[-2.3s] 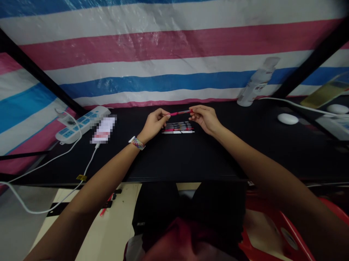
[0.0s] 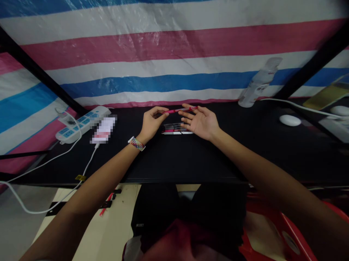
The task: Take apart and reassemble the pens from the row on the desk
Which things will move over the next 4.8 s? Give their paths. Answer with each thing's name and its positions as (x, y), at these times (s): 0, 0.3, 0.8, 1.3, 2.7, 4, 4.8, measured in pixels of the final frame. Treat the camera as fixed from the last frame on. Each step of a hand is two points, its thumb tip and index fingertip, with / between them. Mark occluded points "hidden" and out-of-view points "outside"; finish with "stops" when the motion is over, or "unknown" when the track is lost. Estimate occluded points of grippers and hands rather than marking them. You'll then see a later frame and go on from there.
pink pen: (179, 110) (180, 110) (182, 110) (181, 109) (181, 110) (176, 111) (176, 122)
left hand: (169, 113)/(169, 110) (171, 113)/(169, 111) (171, 113)/(169, 111) (172, 114)/(168, 112) (171, 115)/(169, 112) (170, 115)/(167, 112) (166, 122)/(170, 122)
right hand: (194, 105)/(184, 105) (197, 105)/(186, 105) (199, 103)/(187, 104) (198, 103)/(188, 103) (197, 101)/(188, 103) (190, 105)/(187, 108) (185, 122)/(180, 122)

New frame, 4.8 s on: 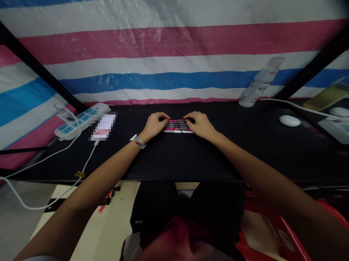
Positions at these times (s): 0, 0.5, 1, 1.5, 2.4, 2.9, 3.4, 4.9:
white pen: (178, 131) (178, 131) (178, 131) (179, 131) (177, 148) (179, 146) (183, 130) (179, 111)
left hand: (167, 120)/(170, 120) (171, 120)/(173, 117) (173, 116)/(175, 114) (172, 115)/(174, 117) (171, 116)/(174, 118) (171, 116)/(174, 118) (177, 118)/(179, 118) (172, 111)/(173, 109)
right hand: (185, 121)/(180, 120) (186, 120)/(180, 119) (181, 119)/(177, 116) (182, 121)/(178, 119) (172, 142)/(175, 140) (172, 142)/(174, 142) (179, 129)/(178, 132) (187, 109)/(188, 108)

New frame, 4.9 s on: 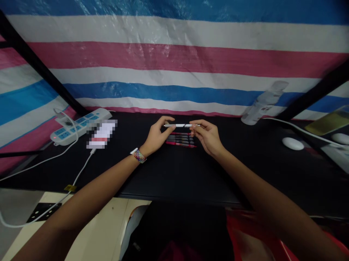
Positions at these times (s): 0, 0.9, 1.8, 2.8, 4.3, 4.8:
white pen: (182, 125) (180, 126) (183, 123) (191, 120) (181, 127) (180, 124)
left hand: (174, 125)/(175, 123) (174, 126)/(172, 126) (167, 121)/(166, 119) (165, 119)/(165, 119) (171, 122)/(171, 121) (172, 127)/(171, 116)
right hand: (190, 125)/(190, 123) (193, 124)/(193, 123) (197, 125)/(196, 122) (206, 121)/(206, 119) (193, 127)/(193, 125) (193, 127)/(192, 124)

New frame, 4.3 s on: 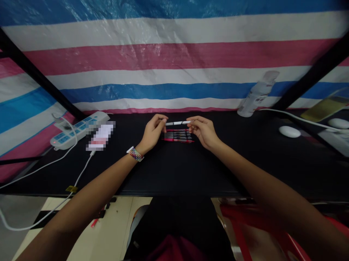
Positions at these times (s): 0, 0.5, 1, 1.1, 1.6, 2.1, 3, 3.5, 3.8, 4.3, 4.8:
white pen: (178, 123) (176, 120) (178, 121) (179, 120) (178, 120) (179, 120) (182, 119) (183, 118) (183, 118) (179, 122) (177, 128)
left hand: (167, 118)/(167, 118) (169, 124)/(167, 113) (170, 122)/(170, 124) (170, 122)/(169, 124) (170, 121)/(170, 120) (171, 122)/(170, 122) (171, 122)/(169, 124) (171, 122)/(169, 124) (170, 122)/(169, 123) (169, 122)/(169, 121) (166, 126)/(169, 127)
right hand: (189, 122)/(189, 120) (190, 122)/(188, 120) (193, 119)/(188, 117) (197, 116)/(187, 115) (197, 118)/(189, 114) (199, 118)/(194, 115) (198, 115)/(193, 113) (199, 113)/(192, 111) (196, 115)/(192, 112) (189, 121)/(185, 119) (186, 126)/(182, 126)

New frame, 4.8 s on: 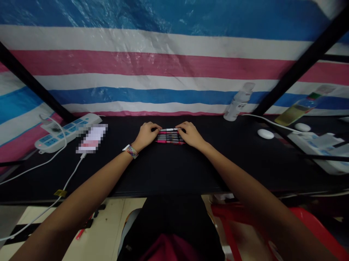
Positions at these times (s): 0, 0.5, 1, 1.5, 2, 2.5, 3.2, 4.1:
pink pen: (170, 142) (170, 142) (170, 142) (169, 144) (166, 147) (172, 139) (171, 126) (171, 123)
left hand: (159, 128)/(162, 129) (160, 129)/(162, 131) (164, 125)/(164, 122) (162, 125)/(165, 127) (161, 125)/(163, 127) (169, 130)/(170, 135) (161, 124)/(164, 129) (163, 125)/(162, 126)
right hand: (178, 129)/(174, 129) (178, 130)/(174, 131) (176, 126)/(172, 123) (175, 129)/(172, 133) (166, 144)/(167, 146) (169, 139)/(169, 142) (178, 124)/(178, 124) (180, 121)/(181, 120)

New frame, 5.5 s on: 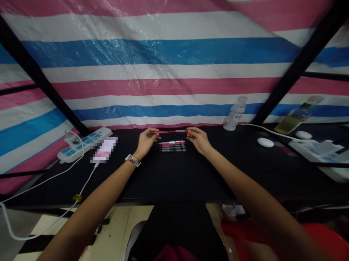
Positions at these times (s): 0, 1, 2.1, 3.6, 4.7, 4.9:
left hand: (159, 133)/(158, 131) (165, 136)/(163, 136) (161, 139)/(161, 128) (166, 136)/(165, 134) stops
right hand: (187, 131)/(188, 129) (182, 133)/(182, 133) (181, 134)/(181, 133) (183, 133)/(182, 133) (186, 130)/(179, 131) (188, 130)/(178, 130)

